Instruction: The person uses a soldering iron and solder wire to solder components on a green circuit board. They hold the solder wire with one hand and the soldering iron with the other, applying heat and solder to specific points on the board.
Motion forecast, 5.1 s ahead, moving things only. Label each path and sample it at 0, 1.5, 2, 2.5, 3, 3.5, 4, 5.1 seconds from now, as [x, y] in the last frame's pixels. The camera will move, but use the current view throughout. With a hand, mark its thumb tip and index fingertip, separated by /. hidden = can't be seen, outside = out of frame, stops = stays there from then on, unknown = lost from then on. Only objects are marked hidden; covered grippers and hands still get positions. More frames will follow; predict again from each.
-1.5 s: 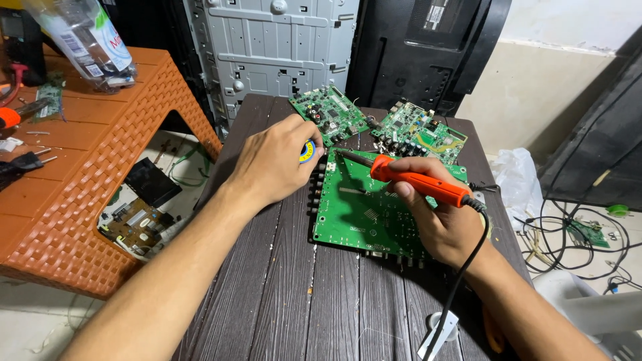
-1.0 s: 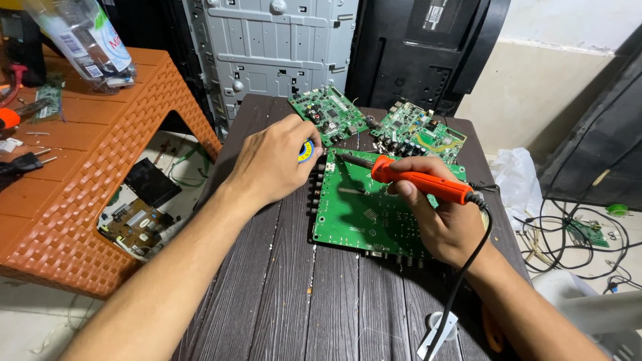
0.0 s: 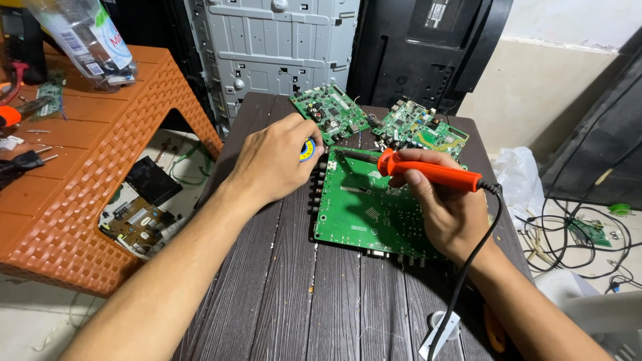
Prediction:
orange-handled soldering iron: [407, 167] [408, 167] [408, 167] [409, 166] [411, 165] [406, 169] [404, 169] [427, 164]
left hand: [316, 153]/[313, 147] [316, 153]/[317, 149] [317, 153]/[316, 150] [316, 153]/[316, 150] [317, 154]/[315, 150] [318, 154]/[316, 150] [321, 156]/[321, 151] [309, 141]/[309, 138]
right hand: [404, 169]/[397, 149] [407, 166]/[398, 148] [405, 167]/[400, 150] [414, 163]/[407, 148] [414, 161]/[412, 146] [409, 168]/[407, 149] [408, 169]/[406, 149] [432, 163]/[432, 146]

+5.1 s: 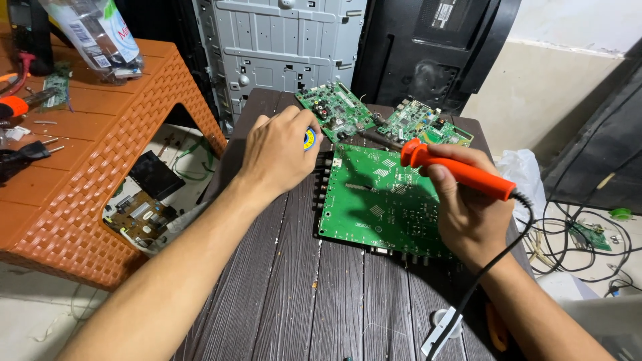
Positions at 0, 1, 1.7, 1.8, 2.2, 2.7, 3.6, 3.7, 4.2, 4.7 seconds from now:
orange-handled soldering iron: [433, 162] [482, 188] [465, 190] [469, 188] [480, 189] [480, 190] [473, 189] stops
blue and yellow solder wire spool: [308, 139] [312, 137] [323, 152] [330, 158] [348, 178] [349, 174] [361, 182] stops
left hand: [315, 138]/[314, 135] [328, 131]/[326, 130] [344, 161]/[338, 144] [351, 167]/[344, 151] [367, 195]/[368, 166] [365, 193]/[378, 160] [371, 194]/[385, 166] [366, 193]/[385, 166] [374, 196]/[378, 171] [374, 194]/[381, 173]
right hand: [438, 162]/[438, 144] [519, 176]/[481, 179] [493, 169]/[465, 181] [497, 171]/[470, 179] [509, 172]/[477, 180] [510, 171]/[478, 179] [502, 172]/[471, 178] stops

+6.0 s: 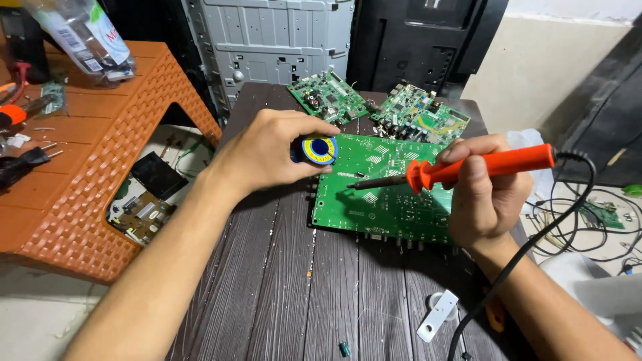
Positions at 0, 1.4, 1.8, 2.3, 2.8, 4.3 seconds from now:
orange-handled soldering iron: [446, 172] [409, 183] [411, 183] [411, 182] [414, 178] [428, 170]
blue and yellow solder wire spool: [316, 149] [317, 171] [317, 174] [306, 145] [302, 122] [308, 122]
left hand: [327, 173]/[338, 133] [321, 205]/[328, 161] [318, 208]/[327, 164] [319, 169]/[321, 129] [315, 140]/[309, 100] [313, 136]/[316, 95]
right hand: [478, 158]/[452, 159] [421, 176]/[406, 172] [424, 177]/[408, 171] [425, 177]/[409, 171] [430, 173]/[416, 166] [445, 166]/[432, 157]

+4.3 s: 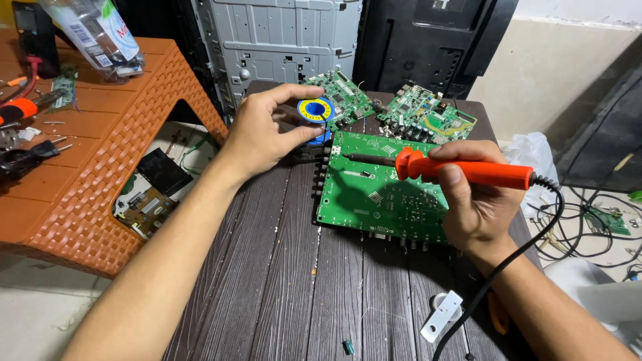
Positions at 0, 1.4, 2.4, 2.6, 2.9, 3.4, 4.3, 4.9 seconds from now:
orange-handled soldering iron: [435, 167] [458, 148] [476, 137] [480, 134] [472, 133] [484, 126] [431, 173] [419, 173]
blue and yellow solder wire spool: [315, 119] [385, 169] [374, 170] [363, 166] [361, 150] [350, 130] [302, 140] [296, 136]
left hand: [320, 133]/[324, 92] [380, 171]/[393, 145] [368, 173]/[391, 153] [349, 160]/[388, 158] [386, 179]/[386, 161] [367, 147]/[362, 131] [309, 158]/[309, 144] [304, 155]/[305, 137]
right hand: [452, 164]/[440, 155] [408, 179]/[462, 187] [420, 178]/[479, 168] [424, 174]/[482, 161] [421, 175]/[476, 159] [427, 163]/[488, 151] [457, 156]/[431, 167] [442, 161]/[421, 170]

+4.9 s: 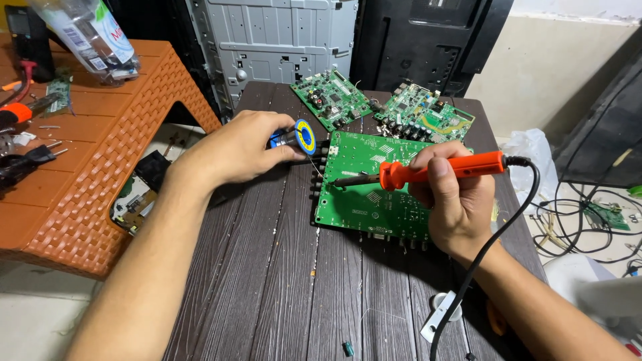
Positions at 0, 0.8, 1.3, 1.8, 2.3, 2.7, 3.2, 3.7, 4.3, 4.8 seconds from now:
orange-handled soldering iron: [416, 172] [414, 173] [415, 173] [414, 173] [413, 174] [414, 173] [414, 174] [416, 173] [462, 160] [446, 168]
blue and yellow solder wire spool: [293, 137] [293, 139] [294, 138] [294, 139] [297, 142] [302, 146] [307, 151] [302, 143] [306, 136] [305, 149]
left hand: [301, 156]/[302, 138] [299, 156]/[299, 138] [302, 156]/[301, 138] [302, 155]/[300, 138] [304, 159]/[302, 141] [309, 163]/[306, 147] [312, 168]/[311, 154] [311, 162]/[310, 145] [317, 155]/[315, 140] [315, 170]/[312, 158]
right hand: [440, 160]/[419, 169] [433, 159]/[410, 168] [435, 159]/[412, 168] [433, 161]/[410, 167] [433, 161]/[410, 167] [435, 159]/[412, 168] [433, 160]/[410, 168] [439, 158]/[415, 167] [498, 146]/[467, 154] [481, 152]/[453, 163]

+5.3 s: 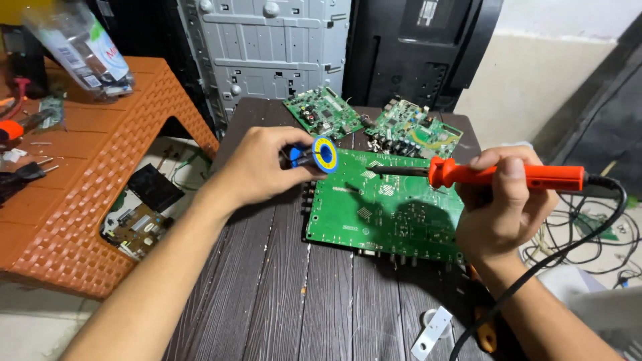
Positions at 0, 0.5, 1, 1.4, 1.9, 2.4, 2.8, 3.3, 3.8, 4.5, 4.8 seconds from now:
blue and yellow solder wire spool: [312, 156] [340, 163] [347, 163] [357, 170] [357, 171] [358, 173] [360, 174] [359, 173] [360, 174] stops
left hand: [323, 175]/[321, 152] [352, 178]/[343, 152] [357, 181]/[349, 154] [364, 186]/[360, 164] [363, 186]/[360, 164] [365, 188]/[362, 166] [364, 187]/[363, 167] [363, 187]/[363, 167] [366, 189]/[363, 169] [369, 190]/[366, 171] [372, 189]/[366, 171]
right hand: [512, 164]/[477, 170] [518, 155]/[479, 162] [502, 157]/[469, 170] [501, 156]/[469, 169] [494, 157]/[462, 172] [492, 158]/[462, 173] [493, 158]/[463, 173] [503, 163]/[474, 174] [491, 161]/[462, 176] stops

